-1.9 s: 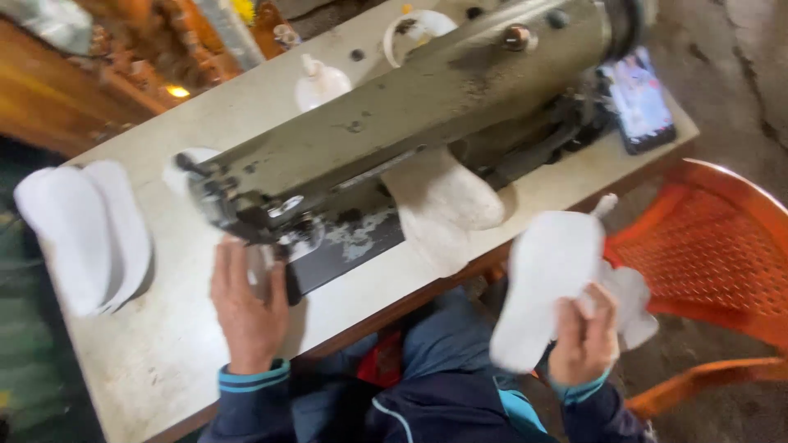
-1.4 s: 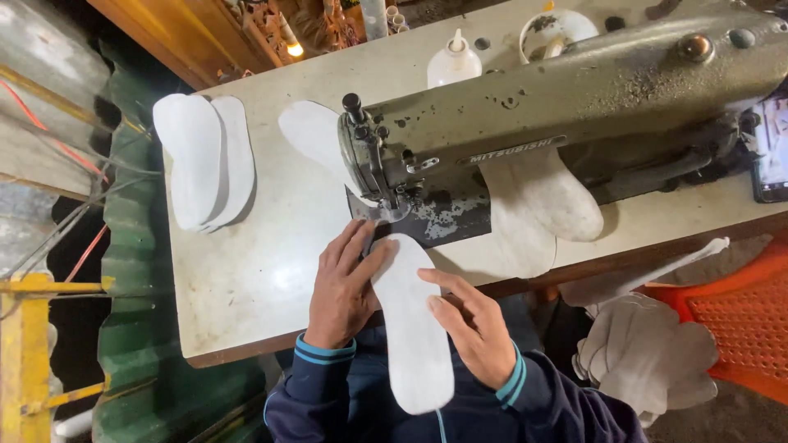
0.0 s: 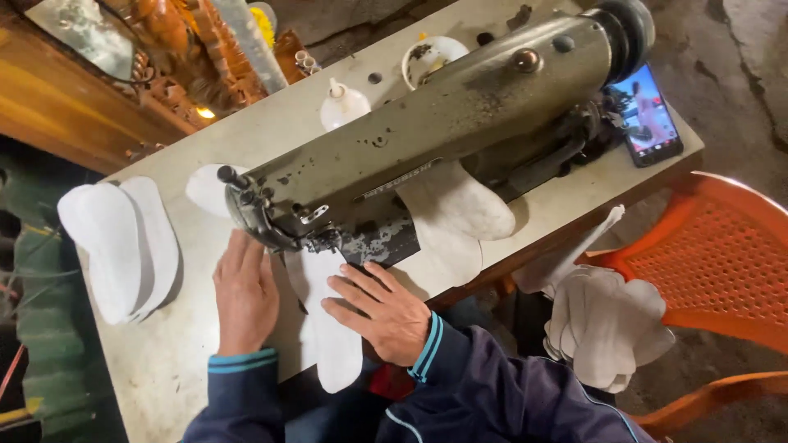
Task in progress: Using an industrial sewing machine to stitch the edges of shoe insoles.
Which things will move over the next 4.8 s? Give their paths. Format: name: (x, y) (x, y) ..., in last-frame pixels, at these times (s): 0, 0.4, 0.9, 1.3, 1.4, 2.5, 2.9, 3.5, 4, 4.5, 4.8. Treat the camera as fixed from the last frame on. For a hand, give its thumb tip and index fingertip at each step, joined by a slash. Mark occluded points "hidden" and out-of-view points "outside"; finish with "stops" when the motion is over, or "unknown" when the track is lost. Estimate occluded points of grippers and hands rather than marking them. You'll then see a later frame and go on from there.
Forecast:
white fabric insole: (217, 197) (206, 209) (202, 265) (205, 264) (202, 262) (118, 253) stops
white fabric insole: (330, 314) (327, 303) (320, 295) (319, 293) (317, 289) (309, 277) (306, 271) (310, 270) (315, 267) (312, 263) (309, 264)
left hand: (261, 259)/(267, 233) (249, 249)/(242, 253) (240, 305)/(223, 303) (241, 301)/(205, 288) (235, 303)/(209, 287) (97, 308)/(91, 287) (304, 301)/(288, 279) (299, 299)/(298, 270) (301, 285)/(292, 262) (296, 276)/(290, 249) (293, 269)/(291, 246)
right hand: (359, 313)/(326, 302) (364, 313)/(331, 301) (356, 344)/(326, 300) (346, 337)/(323, 300) (343, 334)/(321, 301) (333, 318)/(312, 294) (325, 322)/(310, 291) (335, 299)/(330, 270) (342, 295)/(339, 275) (337, 296)/(332, 271) (334, 298)/(328, 273)

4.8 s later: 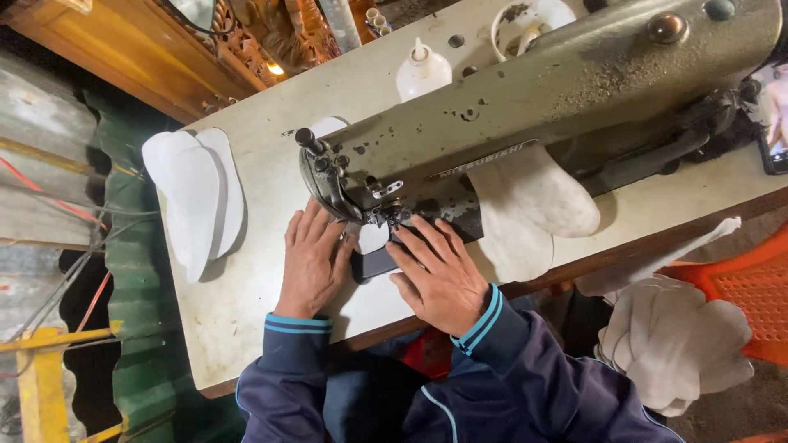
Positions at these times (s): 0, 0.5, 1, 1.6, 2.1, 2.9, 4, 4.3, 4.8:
white fabric insole: (368, 235) (364, 230) (297, 209) (307, 256) (348, 270) (371, 273) (375, 261) (372, 255) (369, 247)
left hand: (351, 237)/(351, 214) (353, 236)/(353, 219) (358, 246)/(348, 225) (372, 261)/(362, 235) (384, 282)/(369, 255) (397, 324)/(383, 290) (404, 323)/(387, 288) (399, 314)/(383, 283) (382, 298)/(375, 270)
right hand: (392, 274)/(388, 248) (389, 275)/(385, 243) (388, 276)/(384, 245) (389, 276)/(385, 245) (391, 275)/(385, 243) (398, 267)/(387, 245) (402, 262)/(393, 241) stops

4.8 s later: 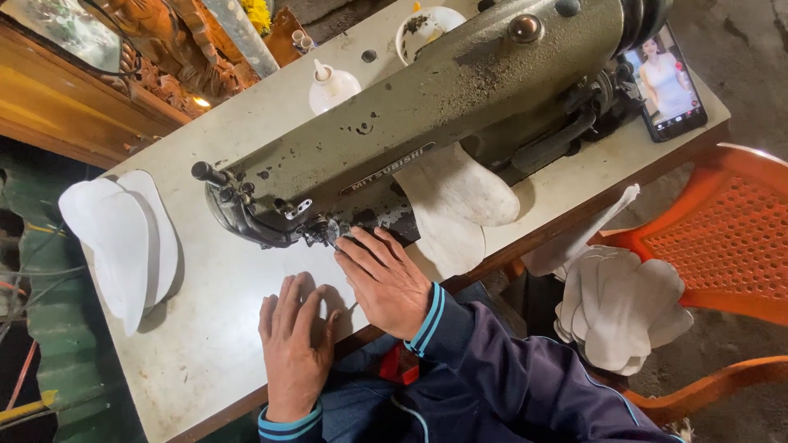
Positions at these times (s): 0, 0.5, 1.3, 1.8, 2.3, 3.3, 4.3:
white fabric insole: (310, 267) (311, 262) (311, 265) (311, 260) (308, 255) (248, 272) (283, 281)
left hand: (333, 316)/(321, 290) (326, 302)/(311, 278) (309, 281)/(299, 257) (302, 267)/(296, 247) (297, 263)/(298, 251) (312, 281)/(301, 259) (315, 309)/(306, 278)
right hand: (347, 276)/(336, 254) (348, 276)/(339, 253) (341, 282)/(332, 259) (335, 288)/(327, 261) (330, 298)/(328, 260) stops

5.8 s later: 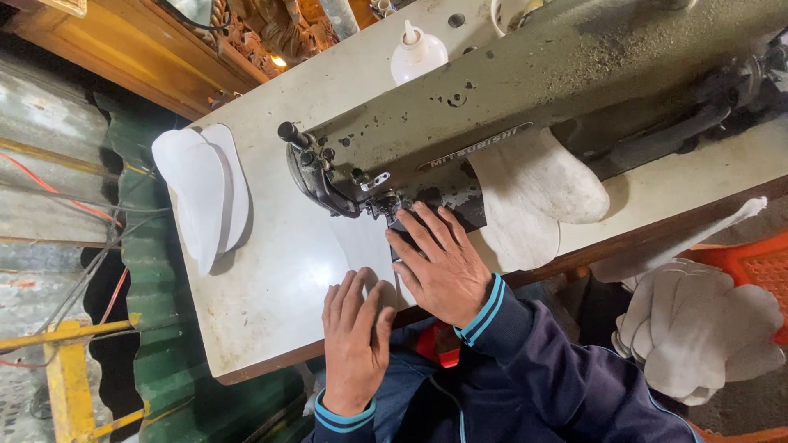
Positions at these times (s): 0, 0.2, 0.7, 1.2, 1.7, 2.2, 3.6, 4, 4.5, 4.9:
white fabric insole: (367, 252) (366, 251) (376, 237) (376, 233) (377, 234) (374, 236) (371, 223) (366, 221) (309, 247) (348, 247)
left hand: (390, 313)/(383, 284) (371, 298)/(374, 274) (383, 285)/(373, 255) (380, 271)/(369, 241) (380, 255)/(367, 233) (371, 246)/(361, 222) (359, 231)/(358, 215) (357, 230)/(357, 217) (364, 256)/(356, 228) (380, 271)/(360, 248)
right hand: (396, 264)/(389, 233) (400, 260)/(391, 234) (411, 250)/(396, 233) (411, 251)/(397, 233) (412, 252)/(397, 230) (405, 258)/(393, 232) (389, 265)/(385, 228) (388, 269)/(388, 237) (524, 350)/(520, 349) (647, 328)/(671, 320)

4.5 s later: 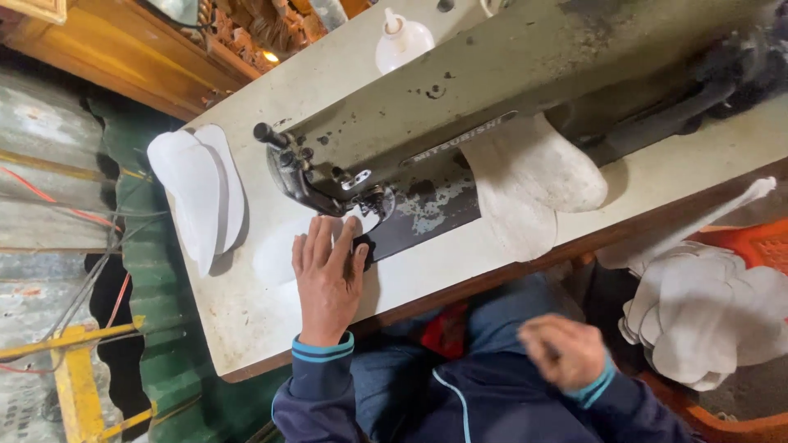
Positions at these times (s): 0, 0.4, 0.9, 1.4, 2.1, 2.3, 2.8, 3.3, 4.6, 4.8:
white fabric insole: (305, 244) (351, 242) (388, 266) (385, 252) (368, 255) (367, 254) (372, 244) (367, 237) (315, 226) (311, 219)
white fabric insole: hidden hidden hidden (687, 313) (685, 309) (693, 308) (701, 293) (504, 324) (429, 337) (416, 332)
left hand: (361, 250)/(352, 222) (377, 265)/(356, 243) (401, 292)/(381, 255) (415, 321)/(387, 274) (408, 318)/(384, 276) (403, 315)/(379, 273) (391, 307)/(377, 268) (377, 279)/(364, 245) (354, 267)/(349, 245) (349, 269)/(351, 242)
right hand: (527, 339)/(523, 338) (657, 312)/(682, 304) (666, 323)/(711, 320) (665, 323)/(716, 328) (700, 331)/(712, 329) (716, 330)/(725, 340) (730, 301)/(758, 308) (565, 328)/(527, 297) (446, 308)/(421, 304) (434, 301)/(410, 297)

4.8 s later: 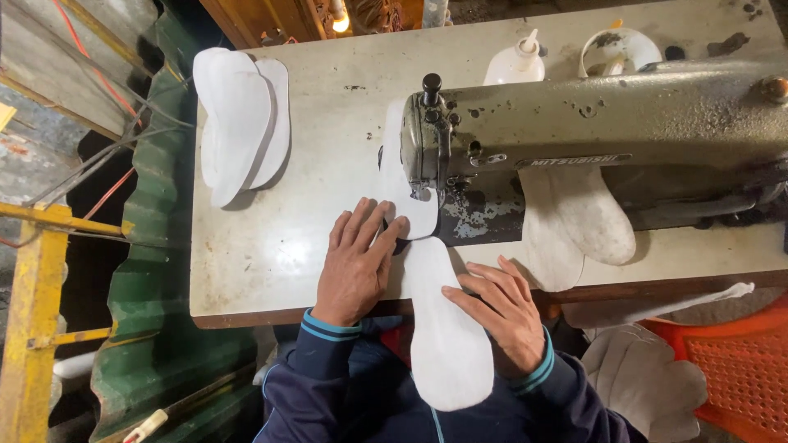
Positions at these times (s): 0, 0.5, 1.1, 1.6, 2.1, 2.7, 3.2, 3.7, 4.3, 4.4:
white fabric insole: (400, 182) (398, 159) (394, 148) (392, 129) (392, 129) (368, 105) (352, 145) (340, 139) (248, 112) (250, 110)
white fabric insole: (443, 324) (430, 291) (421, 300) (414, 283) (410, 276) (412, 262) (404, 247) (399, 232) (403, 221) (404, 220)
left hand: (387, 246)/(401, 221) (390, 250)/(409, 225) (387, 250)/(412, 225) (385, 241)/(406, 217) (386, 229)/(406, 207) (383, 175)/(370, 162) (336, 207)/(320, 187) (299, 201)/(306, 187) (260, 186)/(244, 164) (239, 187)/(239, 164)
right hand: (467, 300)/(449, 289) (444, 294)/(426, 272) (447, 276)/(428, 259) (440, 263)/(422, 245) (442, 257)/(421, 237) (461, 261)/(426, 240) (437, 267)/(422, 239) (428, 267)/(418, 241) stops

